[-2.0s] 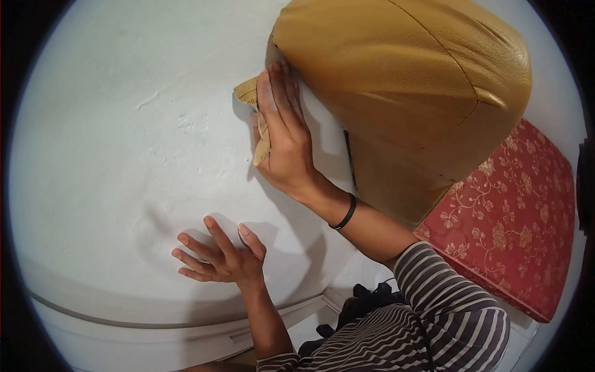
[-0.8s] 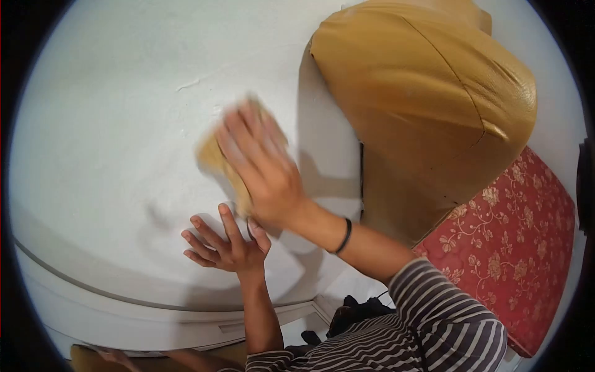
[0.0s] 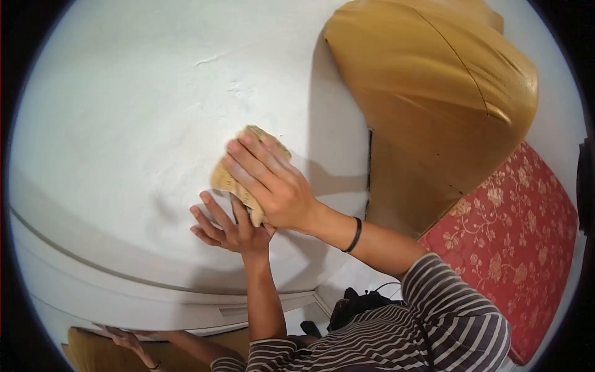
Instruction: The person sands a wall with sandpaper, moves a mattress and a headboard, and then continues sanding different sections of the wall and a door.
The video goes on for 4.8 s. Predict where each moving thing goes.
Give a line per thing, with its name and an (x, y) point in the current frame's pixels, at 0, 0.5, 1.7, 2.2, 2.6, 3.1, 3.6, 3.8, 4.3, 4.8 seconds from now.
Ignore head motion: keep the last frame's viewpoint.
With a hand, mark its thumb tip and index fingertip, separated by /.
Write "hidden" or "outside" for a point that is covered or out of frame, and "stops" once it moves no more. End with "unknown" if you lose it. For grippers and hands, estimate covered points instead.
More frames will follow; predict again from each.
yellow-backed gray sandpaper sheet: (245, 173) (239, 150) (225, 172) (295, 200) (394, 264) (449, 297) (506, 332) (521, 347) (517, 356) hidden
left hand: (259, 202)/(232, 186) (253, 197)/(231, 179) (257, 231)/(214, 219) (251, 229)/(210, 218) unknown
right hand: (231, 175)/(217, 144) (244, 142)/(223, 105) (233, 175)/(208, 153) (306, 214)/(287, 194) unknown

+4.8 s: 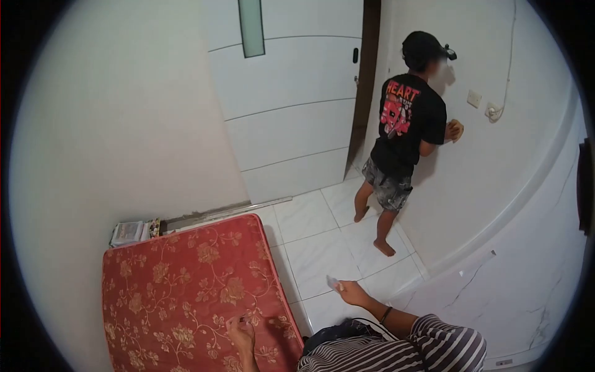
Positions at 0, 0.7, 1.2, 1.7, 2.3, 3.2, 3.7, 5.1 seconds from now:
yellow-backed gray sandpaper sheet: (335, 284) (295, 199) (279, 178) (270, 171) (271, 156) (266, 130) (253, 128) hidden
left hand: (249, 324)/(243, 316) (262, 221)/(259, 216) (253, 194)/(252, 189) (237, 175)/(240, 167) (235, 171)/(233, 165) (223, 117)/(220, 119) (225, 114)/(221, 116) (201, 109)/(185, 95)
right hand: (334, 286)/(336, 289) (295, 197)/(298, 204) (277, 176)/(281, 183) (267, 169)/(270, 176) (269, 153)/(271, 160) (265, 127)/(266, 134) (250, 126)/(252, 130) (212, 142)/(208, 143)

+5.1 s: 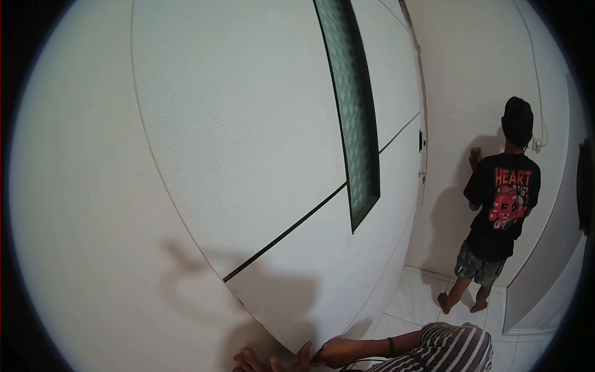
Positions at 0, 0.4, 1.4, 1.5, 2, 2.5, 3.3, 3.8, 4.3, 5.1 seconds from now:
yellow-backed gray sandpaper sheet: hidden hidden (231, 296) (243, 304) (254, 265) (247, 269) stops
left hand: (306, 340)/(269, 341) (294, 307)/(250, 302) (212, 288)/(213, 286) (227, 298)/(227, 296) (245, 281)/(232, 270) (182, 161)/(137, 143) (185, 153)/(138, 129) (183, 153)/(136, 127) (182, 155)/(134, 130) (194, 133)/(149, 111)
right hand: (329, 361)/(314, 362) (310, 337)/(301, 337) (231, 295)/(221, 287) (248, 306)/(235, 299) (258, 279)/(250, 269) (251, 278)/(241, 269) (244, 274)/(239, 265) (246, 271)/(239, 263) stops

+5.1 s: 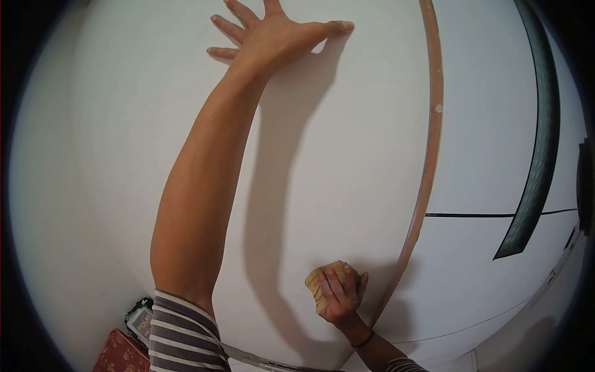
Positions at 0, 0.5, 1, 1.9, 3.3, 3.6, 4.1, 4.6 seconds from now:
yellow-backed gray sandpaper sheet: (326, 284) (393, 295) outside (331, 240) hidden hidden (194, 63) (145, 74)
left hand: (343, 41)/outside (264, 93)/(225, 32) (203, 121)/(180, 78) (208, 133)/(193, 104) (222, 132)/(213, 107) (220, 132)/(211, 106) (168, 132)/(158, 105) (139, 72)/(119, 45)
right hand: (322, 295)/(318, 276) (418, 325)/(418, 275) unknown

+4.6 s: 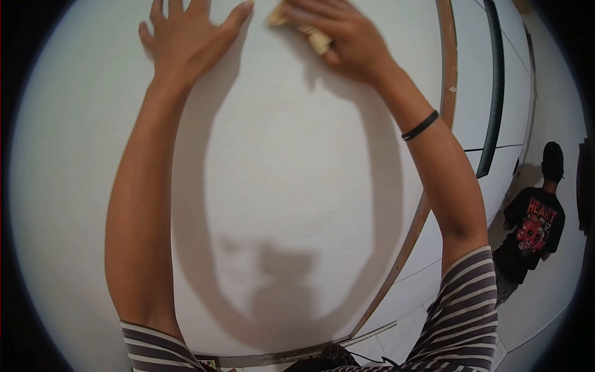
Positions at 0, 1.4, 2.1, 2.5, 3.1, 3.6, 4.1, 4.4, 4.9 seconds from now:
yellow-backed gray sandpaper sheet: (302, 28) (389, 35) (366, 11) outside (411, 7) (394, 17) (392, 25) (397, 28) (391, 19)
left hand: (247, 20)/outside (304, 29)/outside (269, 18)/outside unknown
right hand: (320, 26)/(296, 0) (382, 32)/(379, 18) (360, 9)/outside (425, 4)/outside (408, 12)/outside (390, 24)/(388, 7) (390, 31)/(388, 17) (391, 34)/(391, 20) (386, 21)/(386, 7)

